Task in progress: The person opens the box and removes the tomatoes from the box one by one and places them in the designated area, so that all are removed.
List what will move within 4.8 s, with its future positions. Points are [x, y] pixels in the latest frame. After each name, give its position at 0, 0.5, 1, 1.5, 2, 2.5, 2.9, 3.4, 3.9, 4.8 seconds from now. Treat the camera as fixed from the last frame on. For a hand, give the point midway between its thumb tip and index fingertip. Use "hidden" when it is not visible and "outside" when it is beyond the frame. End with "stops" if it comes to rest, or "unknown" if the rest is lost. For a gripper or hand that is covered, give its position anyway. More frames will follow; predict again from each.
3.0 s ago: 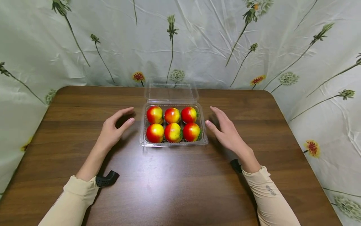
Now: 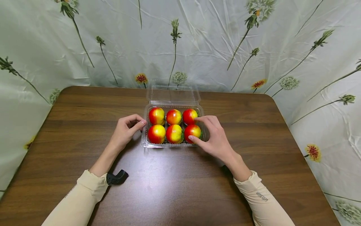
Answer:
red and yellow tomato: [192, 133] [192, 133] [193, 133] [193, 132] [193, 131] [194, 131] [196, 130] [202, 125] [211, 118] [221, 111]
right hand: [191, 129] [190, 132] [190, 132] [191, 131] [191, 130] [193, 129] [196, 127] [203, 122] [212, 115] [222, 108]

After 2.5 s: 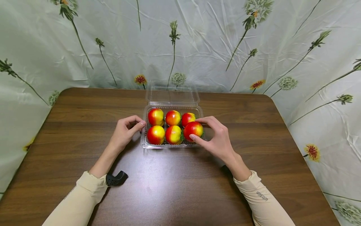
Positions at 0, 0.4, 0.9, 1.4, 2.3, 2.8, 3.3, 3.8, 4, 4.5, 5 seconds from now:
red and yellow tomato: [193, 131] [195, 130] [201, 126] [210, 119] [220, 112] [223, 109] [223, 107] [223, 110] stops
right hand: [193, 130] [195, 128] [201, 123] [211, 116] [221, 109] [224, 105] [223, 104] [222, 107] [221, 107] [217, 108] [217, 109]

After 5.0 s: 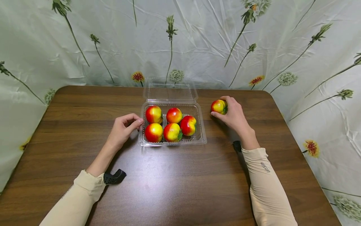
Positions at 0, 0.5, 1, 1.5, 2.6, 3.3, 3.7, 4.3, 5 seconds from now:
right hand: [215, 106] [215, 106] [215, 105] [215, 104] [211, 103] [200, 110] [192, 117] [186, 126] [186, 126]

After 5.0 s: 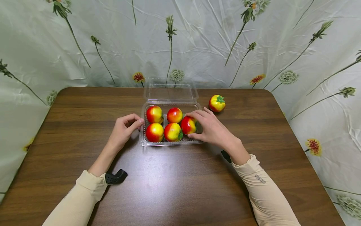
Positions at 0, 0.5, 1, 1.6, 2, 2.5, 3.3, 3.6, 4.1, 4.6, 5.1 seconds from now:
red and yellow tomato: [188, 126] [190, 123] [192, 121] [195, 116] [198, 112] [206, 108] [222, 100] [229, 98] [238, 98] [239, 101] [236, 102]
right hand: [186, 126] [188, 123] [190, 122] [191, 117] [195, 112] [201, 108] [218, 97] [225, 95] [235, 95] [236, 98] [234, 100]

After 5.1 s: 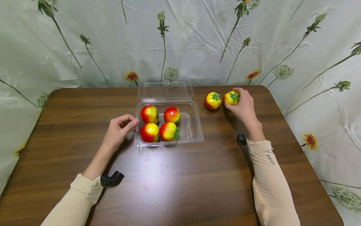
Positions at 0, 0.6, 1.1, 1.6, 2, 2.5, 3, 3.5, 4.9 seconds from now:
right hand: [229, 97] [230, 97] [232, 91] [227, 91] [216, 94] [209, 98] [198, 104] [189, 111] [167, 131]

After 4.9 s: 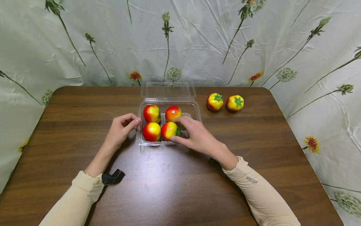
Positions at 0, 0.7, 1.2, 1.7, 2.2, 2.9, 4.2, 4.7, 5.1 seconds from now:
red and yellow tomato: [170, 131] [170, 131] [170, 131] [170, 130] [171, 128] [181, 116] [202, 104] [209, 103] [214, 102]
right hand: [169, 131] [169, 131] [170, 131] [170, 130] [172, 127] [182, 116] [200, 102] [206, 101] [210, 99]

